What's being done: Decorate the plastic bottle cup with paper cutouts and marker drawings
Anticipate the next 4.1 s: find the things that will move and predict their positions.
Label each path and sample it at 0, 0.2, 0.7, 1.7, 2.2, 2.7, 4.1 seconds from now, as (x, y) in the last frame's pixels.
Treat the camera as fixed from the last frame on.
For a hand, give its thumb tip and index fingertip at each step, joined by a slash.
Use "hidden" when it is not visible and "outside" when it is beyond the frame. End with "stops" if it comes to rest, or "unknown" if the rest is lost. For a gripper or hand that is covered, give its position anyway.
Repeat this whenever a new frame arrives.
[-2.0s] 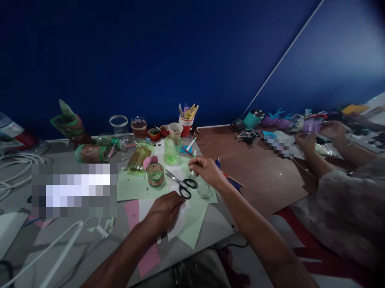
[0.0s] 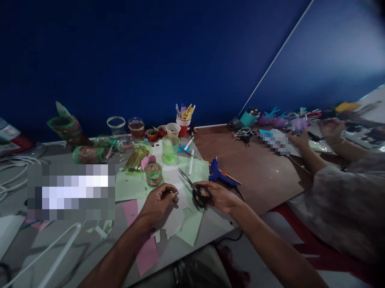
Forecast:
black-handled scissors: (194, 190) (195, 192) (192, 196) (179, 204) stops
left hand: (176, 194)/(176, 192) (175, 191)/(174, 188) (175, 191)/(174, 189) (176, 193)/(171, 186) (174, 194)/(170, 187) (176, 192)/(171, 187) (179, 192)/(175, 195)
right hand: (199, 191)/(193, 187) (202, 199)/(192, 193) (199, 207)/(187, 197) (183, 219)/(181, 198) (182, 217)/(179, 198) (183, 217)/(178, 201) (184, 216)/(179, 201)

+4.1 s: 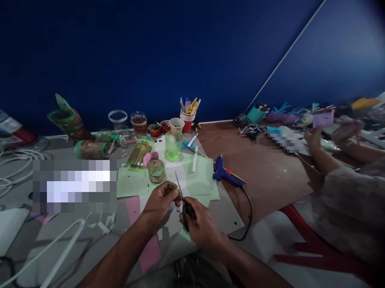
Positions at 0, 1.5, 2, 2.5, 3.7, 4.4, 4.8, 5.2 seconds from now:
black-handled scissors: (183, 203) (192, 202) (183, 184) (183, 182) (183, 180) (185, 181) (187, 176) (185, 181)
left hand: (182, 190)/(178, 193) (182, 191)/(178, 194) (185, 197)/(180, 199) (182, 190)/(177, 193) (184, 189)/(178, 194) (179, 187)/(175, 184) (180, 187)/(171, 185) (182, 191)/(176, 189)
right hand: (187, 215)/(182, 200) (188, 210)/(187, 194) (182, 194)/(179, 180) (177, 195)/(180, 179) (177, 191)/(179, 175) (178, 193)/(180, 176) (179, 188)/(181, 171) (180, 193)/(182, 177)

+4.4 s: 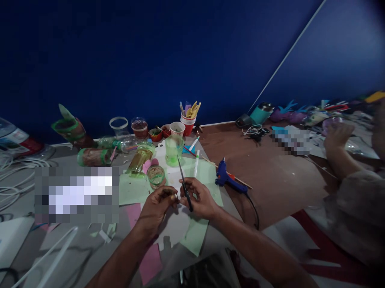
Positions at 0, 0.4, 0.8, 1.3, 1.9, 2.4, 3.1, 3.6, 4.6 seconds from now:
black-handled scissors: (185, 189) (188, 184) (186, 189) (184, 186) (187, 188) (183, 208) (179, 211) (181, 210) (187, 212)
left hand: (179, 195)/(176, 192) (180, 195)/(171, 192) (182, 200)/(176, 197) (183, 198)/(179, 197) (179, 197)/(176, 195) (172, 196)/(169, 195) (173, 197)/(170, 196) (175, 196)/(171, 194) (176, 195)/(174, 202)
right hand: (178, 201)/(180, 183) (179, 196)/(182, 178) (180, 201)/(182, 184) (180, 198)/(182, 182) (182, 202)/(181, 182) (183, 223)/(178, 205) (181, 224)/(176, 209) (181, 221)/(176, 208) (188, 227)/(184, 212)

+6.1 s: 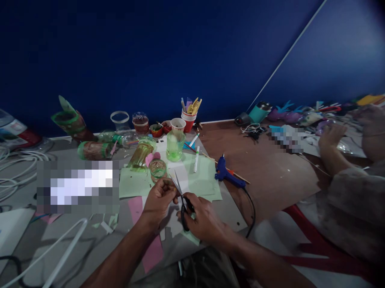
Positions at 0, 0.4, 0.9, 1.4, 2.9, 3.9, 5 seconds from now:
black-handled scissors: (183, 202) (195, 198) (185, 178) (187, 175) (189, 181) (178, 197) (181, 191)
right hand: (184, 213)/(182, 202) (190, 208)/(188, 193) (179, 190)/(180, 176) (180, 187)/(182, 173) (182, 192)/(182, 176) (179, 203)/(175, 187) (181, 200)/(178, 188)

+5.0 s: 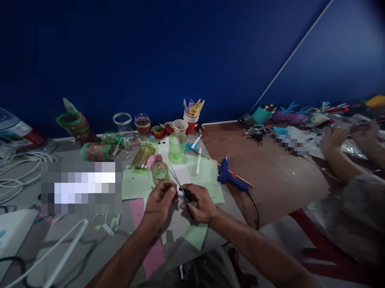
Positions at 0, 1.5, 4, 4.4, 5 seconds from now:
black-handled scissors: (183, 194) (199, 183) (202, 186) stops
plastic bottle cup with green trim and pink paper petals: (159, 172) (159, 173) (147, 162) (135, 159) (147, 165)
small white paper cutout: (177, 189) hidden (185, 168) hidden hidden
left hand: (177, 187)/(176, 189) (164, 180)/(150, 167) (154, 174)/(148, 166) (145, 170)/(135, 159) unknown
right hand: (183, 203)/(180, 190) (203, 189)/(204, 180) (188, 165)/(183, 166) (185, 169)/(180, 171) (185, 171)/(181, 174)

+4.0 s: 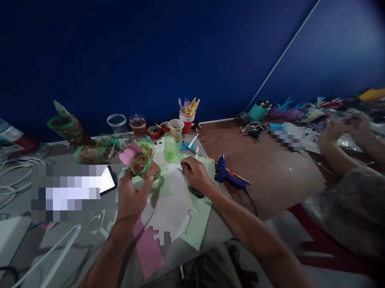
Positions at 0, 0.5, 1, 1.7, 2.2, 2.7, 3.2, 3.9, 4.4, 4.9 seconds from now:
plastic bottle cup with green trim and pink paper petals: (143, 164) (130, 161) (142, 167) (155, 172) stops
small white paper cutout: (182, 168) hidden hidden hidden hidden (178, 169) hidden hidden hidden (178, 186)
left hand: (150, 176)/(144, 168) (140, 172)/(130, 161) unknown
right hand: (185, 165)/(180, 166) (182, 169)/(177, 172) (181, 171)/(178, 174) (177, 178)/(174, 177) (176, 177)/(175, 179) (180, 171)/(177, 170) (177, 176)/(178, 177) (178, 174)/(178, 177) (177, 178)/(179, 180) (179, 185)/(178, 176)

